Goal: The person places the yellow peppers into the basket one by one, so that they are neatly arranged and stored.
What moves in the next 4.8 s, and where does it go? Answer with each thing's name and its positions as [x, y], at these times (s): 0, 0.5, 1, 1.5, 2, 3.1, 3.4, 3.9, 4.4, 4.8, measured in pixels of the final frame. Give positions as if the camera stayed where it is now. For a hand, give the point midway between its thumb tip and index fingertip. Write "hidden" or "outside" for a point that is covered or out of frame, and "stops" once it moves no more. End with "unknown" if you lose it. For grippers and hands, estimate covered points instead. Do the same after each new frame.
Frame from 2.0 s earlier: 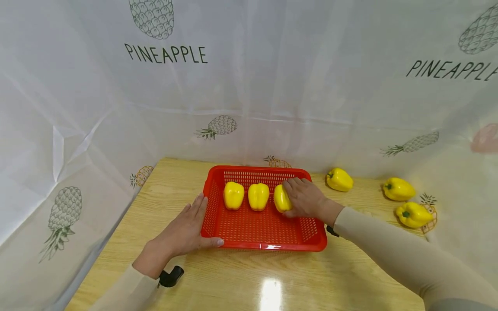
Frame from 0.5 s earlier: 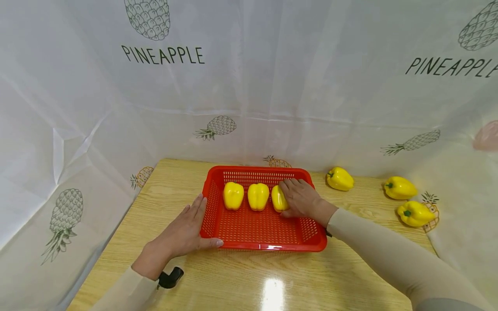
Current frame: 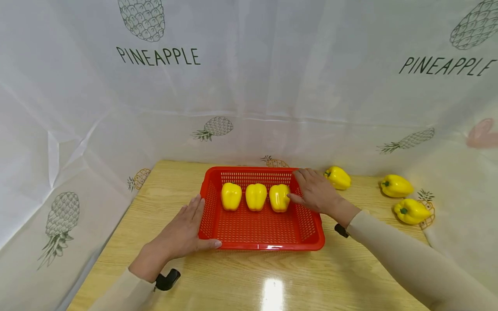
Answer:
yellow bell pepper: [338, 178] [338, 178] [335, 176] [335, 176] [335, 181] [333, 203] [334, 206] [333, 206] [333, 205] [334, 195]
right hand: [294, 185] [328, 171] [338, 175] [340, 180] [340, 184] [341, 205] [341, 208] [337, 209] [338, 206] [340, 198]

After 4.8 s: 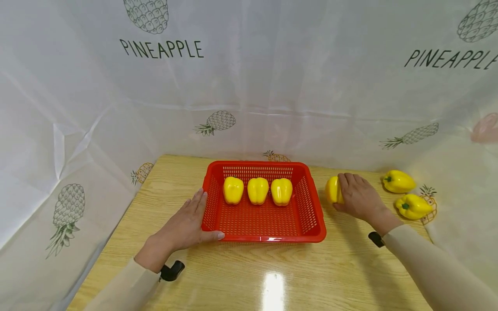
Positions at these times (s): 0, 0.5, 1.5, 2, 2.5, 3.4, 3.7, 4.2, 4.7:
yellow bell pepper: [336, 189] [325, 175] [242, 198] [234, 206] [233, 214] stops
right hand: [342, 193] [329, 180] [244, 202] [236, 212] [231, 216] [237, 218] [235, 217] [234, 218] [239, 212]

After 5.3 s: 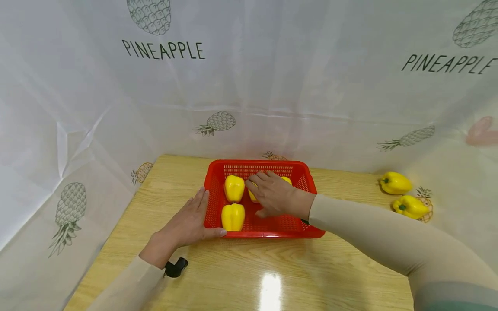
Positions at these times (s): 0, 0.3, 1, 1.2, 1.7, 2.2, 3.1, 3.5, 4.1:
right hand: [252, 200] [270, 190] [349, 175] [366, 178] [392, 192] [409, 203] [417, 212] stops

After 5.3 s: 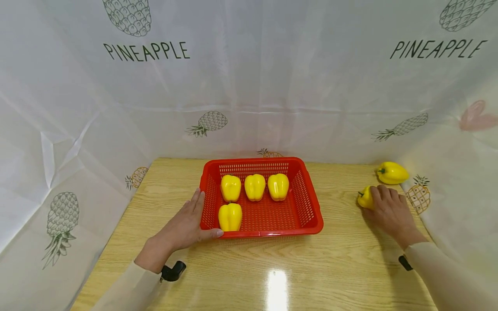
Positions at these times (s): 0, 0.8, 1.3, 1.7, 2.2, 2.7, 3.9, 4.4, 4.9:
yellow bell pepper: [371, 198] [345, 197] [345, 202] [342, 206] [343, 206] [343, 206] [341, 192] [328, 178] [284, 179]
right hand: [374, 202] [348, 201] [348, 204] [350, 211] [353, 210] [348, 209] [347, 196] [333, 182] [287, 184]

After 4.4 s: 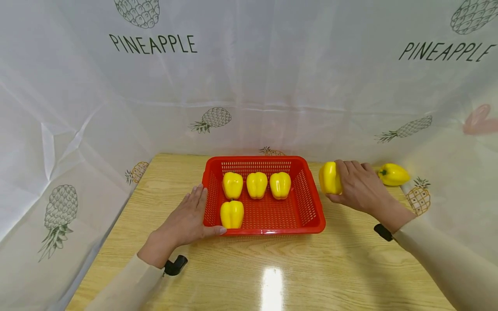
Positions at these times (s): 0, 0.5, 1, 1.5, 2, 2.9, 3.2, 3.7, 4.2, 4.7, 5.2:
yellow bell pepper: [331, 178] [288, 178] [267, 197] [266, 204] [264, 208] [265, 211] [258, 211] stops
right hand: [337, 182] [292, 183] [269, 201] [268, 209] [264, 213] [267, 213] [261, 215] [261, 216] [262, 214] [263, 212] [274, 207]

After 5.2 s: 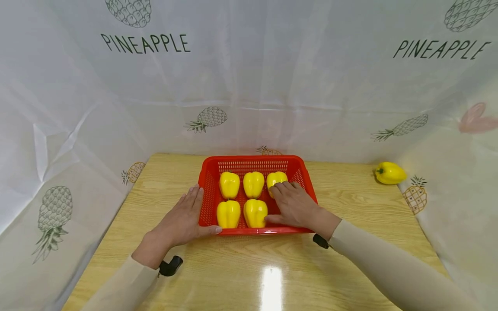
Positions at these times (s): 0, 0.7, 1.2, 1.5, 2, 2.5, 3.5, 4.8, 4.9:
right hand: [270, 207] [300, 191] [325, 174] [339, 171] [365, 174] [389, 176] [398, 178] [396, 186] [392, 187]

